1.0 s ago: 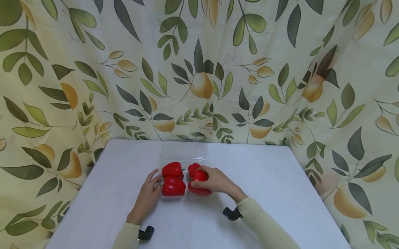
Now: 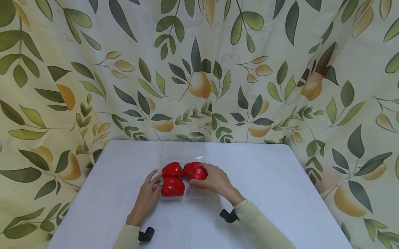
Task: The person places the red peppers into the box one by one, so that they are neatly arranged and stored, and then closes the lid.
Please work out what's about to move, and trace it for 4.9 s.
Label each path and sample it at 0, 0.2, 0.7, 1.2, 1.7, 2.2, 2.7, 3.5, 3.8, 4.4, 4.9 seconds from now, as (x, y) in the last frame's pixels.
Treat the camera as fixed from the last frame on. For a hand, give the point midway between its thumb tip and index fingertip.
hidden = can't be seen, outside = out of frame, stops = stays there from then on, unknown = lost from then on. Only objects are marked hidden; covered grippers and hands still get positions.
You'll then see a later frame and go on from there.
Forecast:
red bell pepper: (198, 175) (196, 178) (195, 182) (194, 184) (194, 184) (195, 186) stops
right hand: (202, 175) (200, 177) (198, 182) (198, 182) (198, 182) (200, 184) (202, 181) (212, 160) (215, 154) stops

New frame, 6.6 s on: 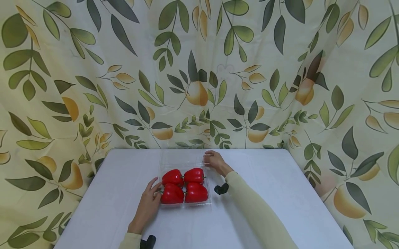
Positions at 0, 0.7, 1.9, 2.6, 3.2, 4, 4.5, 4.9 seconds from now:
left hand: (169, 187) (169, 186) (170, 185) (170, 185) (170, 185) (169, 185) (164, 179) (159, 160)

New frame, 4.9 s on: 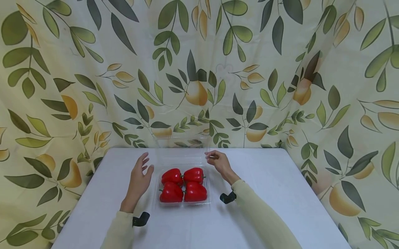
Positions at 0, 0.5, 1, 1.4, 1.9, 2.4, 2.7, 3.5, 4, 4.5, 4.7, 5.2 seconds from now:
red bell pepper: (196, 192) (196, 192) (196, 192) (196, 192) (196, 192) (196, 192) (196, 192) (196, 184) (196, 181) stops
left hand: (158, 159) (161, 148) (163, 147) (163, 149) (163, 156) (163, 162) (164, 163) (167, 168) (168, 171) (169, 173) stops
right hand: (214, 157) (214, 159) (214, 158) (220, 151) (218, 155) (215, 160) (215, 162) (215, 165) (215, 168) (215, 171) (215, 172) (214, 174)

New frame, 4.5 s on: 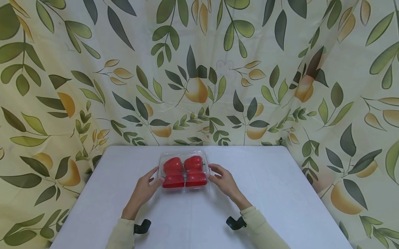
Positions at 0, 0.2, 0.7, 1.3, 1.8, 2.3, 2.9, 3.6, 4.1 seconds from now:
left hand: (168, 172) (168, 173) (168, 175) (167, 179) stops

